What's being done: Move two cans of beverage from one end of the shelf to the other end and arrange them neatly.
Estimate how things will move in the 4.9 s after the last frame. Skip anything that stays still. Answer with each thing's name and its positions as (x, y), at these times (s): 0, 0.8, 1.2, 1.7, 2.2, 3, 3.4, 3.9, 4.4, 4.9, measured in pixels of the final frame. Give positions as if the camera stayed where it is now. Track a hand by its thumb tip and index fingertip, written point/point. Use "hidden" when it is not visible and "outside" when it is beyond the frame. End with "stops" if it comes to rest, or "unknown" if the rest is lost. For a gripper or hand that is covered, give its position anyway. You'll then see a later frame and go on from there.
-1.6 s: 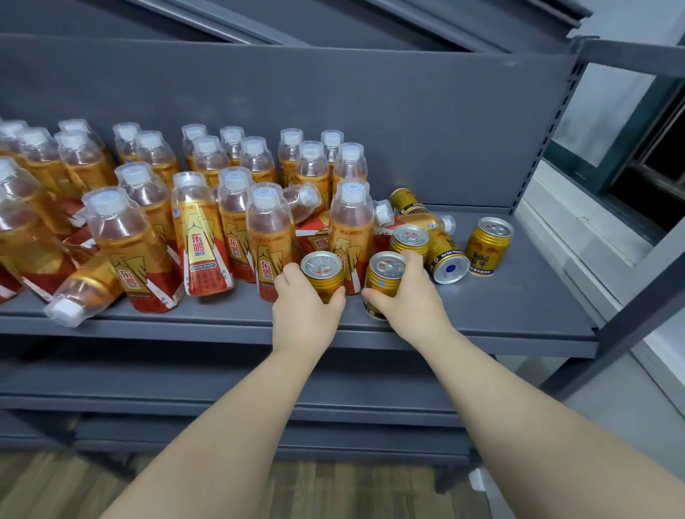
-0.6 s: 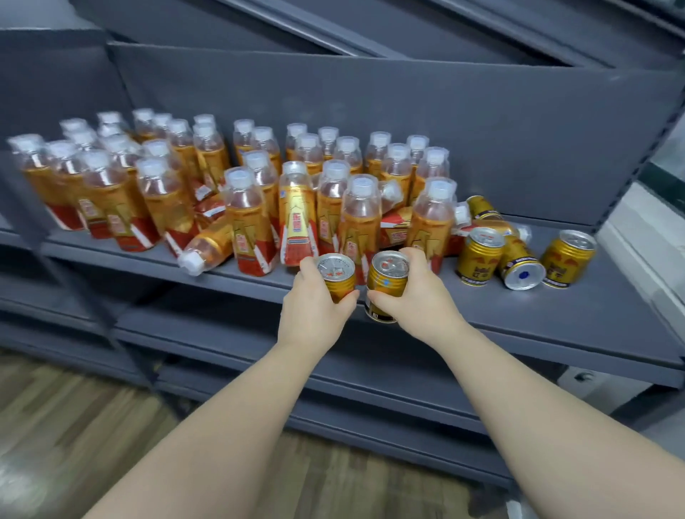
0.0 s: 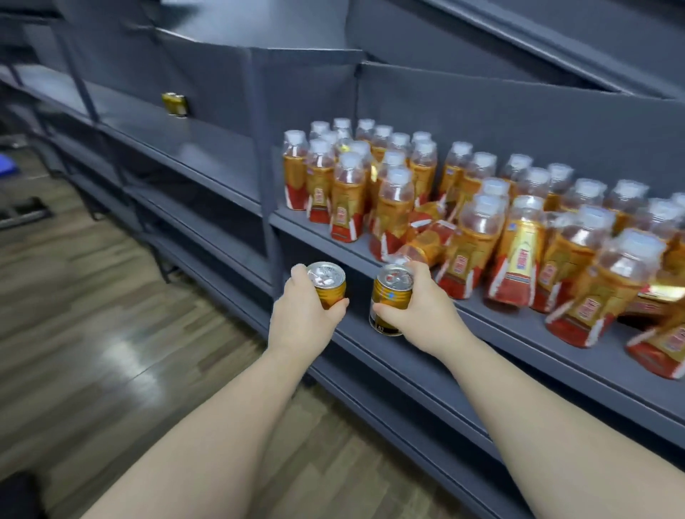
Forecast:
gold beverage can: (326, 287) (125, 248) (88, 215) (34, 197) outside (10, 138) (18, 131) (28, 119) (83, 107) (123, 103)
gold beverage can: (392, 299) (188, 242) (147, 210) (94, 193) (46, 173) (55, 139) (60, 134) (66, 120) (118, 108) (152, 107)
left hand: (347, 297)/(310, 275) (148, 253)/(110, 246) (109, 217)/(71, 214) (57, 198)/(19, 196) (2, 177)/outside (24, 139)/outside (33, 133)/(8, 129) (40, 122)/(20, 117) (92, 110)/(77, 104) (128, 105)/(118, 98)
right hand: (374, 305)/(397, 269) (171, 248)/(192, 216) (133, 217)/(148, 191) (80, 199)/(92, 175) (31, 177)/(47, 155) (45, 143)/(54, 127) (50, 136)/(61, 123) (56, 121)/(70, 109) (108, 107)/(125, 98) (143, 105)/(161, 97)

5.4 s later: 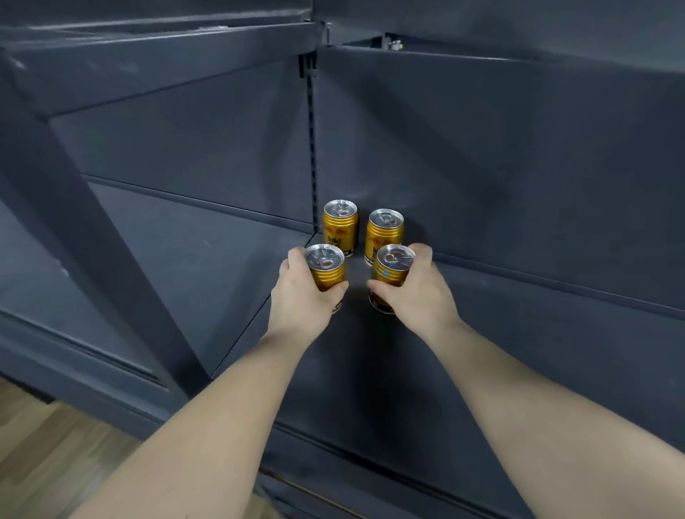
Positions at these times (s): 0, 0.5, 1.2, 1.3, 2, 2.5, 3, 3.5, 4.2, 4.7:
gold beverage can: (325, 271) (327, 256) (332, 245) (333, 245) (335, 243) (333, 244) (333, 244) (333, 244) (330, 249) (329, 250)
gold beverage can: (391, 276) (382, 269) (375, 259) (374, 259) (375, 256) (373, 255) (374, 255) (373, 256) (374, 259) (374, 262)
left hand: (346, 281)/(311, 252) (346, 269)/(314, 235) (338, 265)/(319, 230) (339, 266)/(320, 228) (343, 262)/(322, 227) (338, 265)/(314, 224) (336, 264)/(311, 223) (337, 265)/(316, 228) (327, 269)/(297, 227) (326, 281)/(305, 253)
right hand: (369, 280)/(407, 247) (360, 277)/(403, 239) (353, 270)/(396, 239) (350, 268)/(397, 237) (355, 271)/(393, 240) (352, 270)/(394, 239) (354, 268)/(394, 242) (352, 270)/(395, 241) (350, 281)/(401, 245) (360, 297)/(398, 267)

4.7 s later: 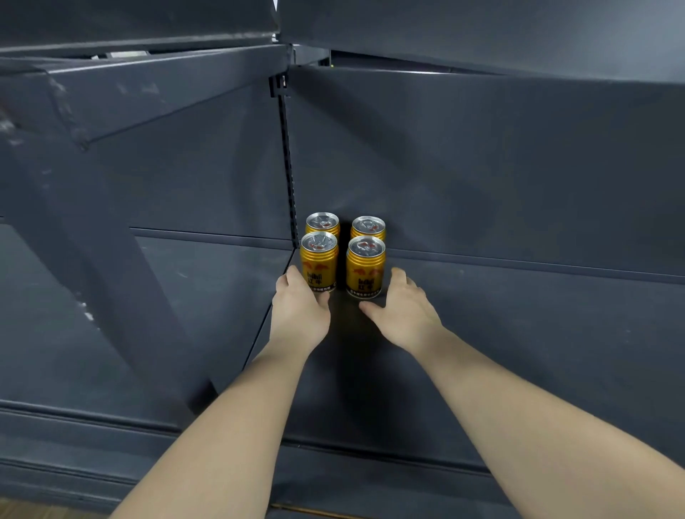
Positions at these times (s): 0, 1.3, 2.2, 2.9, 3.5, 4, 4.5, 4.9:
left hand: (324, 292)/(298, 268) (684, 398)/(644, 336) unknown
right hand: (361, 302)/(389, 268) outside unknown

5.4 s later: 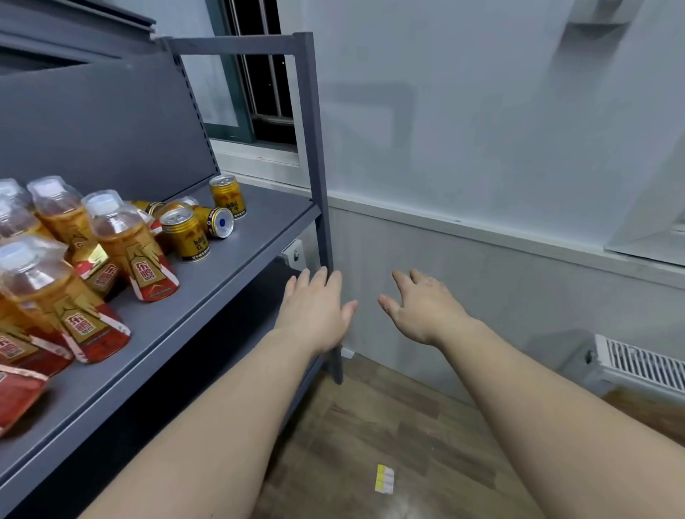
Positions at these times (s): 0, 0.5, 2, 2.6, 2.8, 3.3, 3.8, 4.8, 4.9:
gold beverage can: (185, 234) (185, 234) hidden (186, 223) (185, 225) (188, 228) (190, 229) (199, 231) (198, 237)
left hand: (353, 297)/(335, 270) (311, 242)/(296, 223) (214, 210)/(184, 199) (204, 227)/(157, 214) (202, 228)/(156, 215) (202, 230)/(155, 216) (205, 231)/(159, 218) (215, 230)/(163, 222) (215, 236)/(161, 227)
right hand: (382, 294)/(396, 272) (318, 238)/(328, 219) (203, 197)/(189, 186) (192, 221)/(174, 208) (199, 225)/(180, 206) (200, 217)/(192, 197) (215, 222)/(202, 196) (222, 228)/(203, 195) (222, 231)/(201, 199)

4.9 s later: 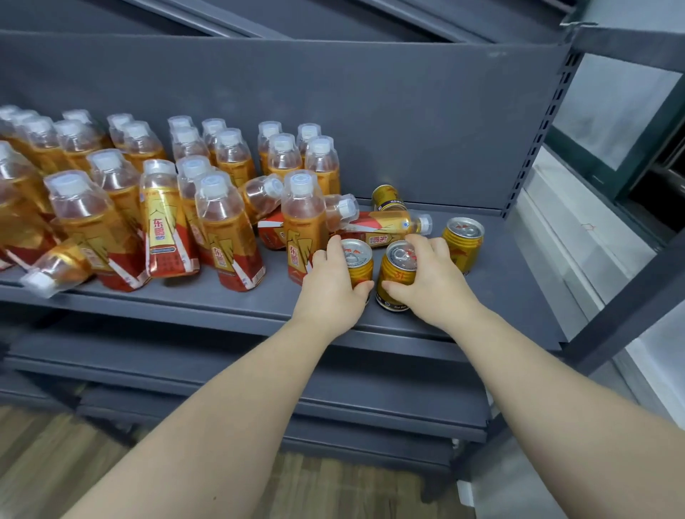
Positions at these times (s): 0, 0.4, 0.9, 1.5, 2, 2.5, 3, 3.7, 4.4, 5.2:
gold beverage can: (356, 265) (258, 294) outside outside outside outside outside outside outside outside
gold beverage can: (398, 276) (296, 303) (34, 373) outside outside outside outside outside outside outside
left hand: (370, 279)/(337, 232) (274, 308)/(240, 260) (16, 376)/outside outside outside outside outside outside outside outside
right hand: (382, 280)/(405, 232) (286, 310)/(303, 251) (35, 385)/(65, 304) outside outside outside outside outside outside outside

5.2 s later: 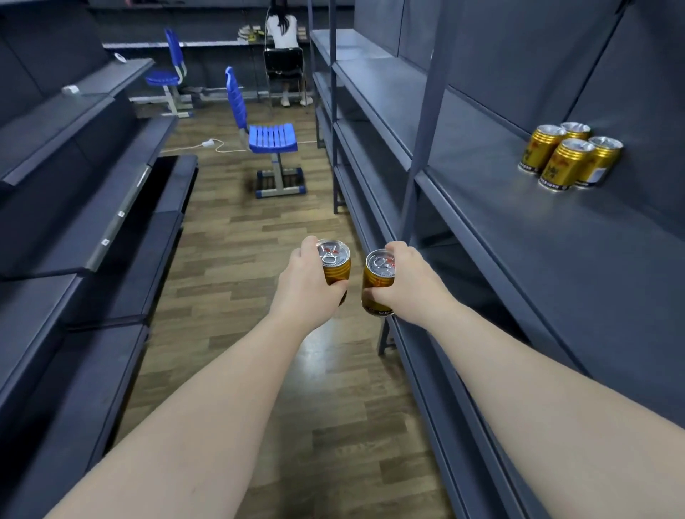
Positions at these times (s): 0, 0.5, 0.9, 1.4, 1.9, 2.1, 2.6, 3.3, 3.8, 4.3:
gold beverage can: (333, 265) (355, 214) (380, 163) (462, 148) (499, 148) (509, 146) (510, 147) (519, 151) stops
gold beverage can: (380, 281) (394, 228) (407, 176) (510, 165) (531, 166) (532, 166) (530, 165) (536, 164) (538, 164) (542, 168)
left hand: (346, 281)/(320, 247) (365, 226)/(348, 201) (387, 176)/(378, 151) (466, 160)/(461, 131) (502, 157)/(502, 128) (511, 157)/(515, 128) (510, 158)/(513, 124) (510, 163)/(521, 136) stops
right hand: (365, 290)/(383, 246) (382, 233)/(397, 201) (390, 179)/(415, 156) (492, 163)/(526, 143) (515, 163)/(551, 146) (514, 162)/(554, 147) (514, 161)/(565, 145) (517, 165)/(566, 152) (515, 168)/(571, 151) (517, 169)/(575, 161)

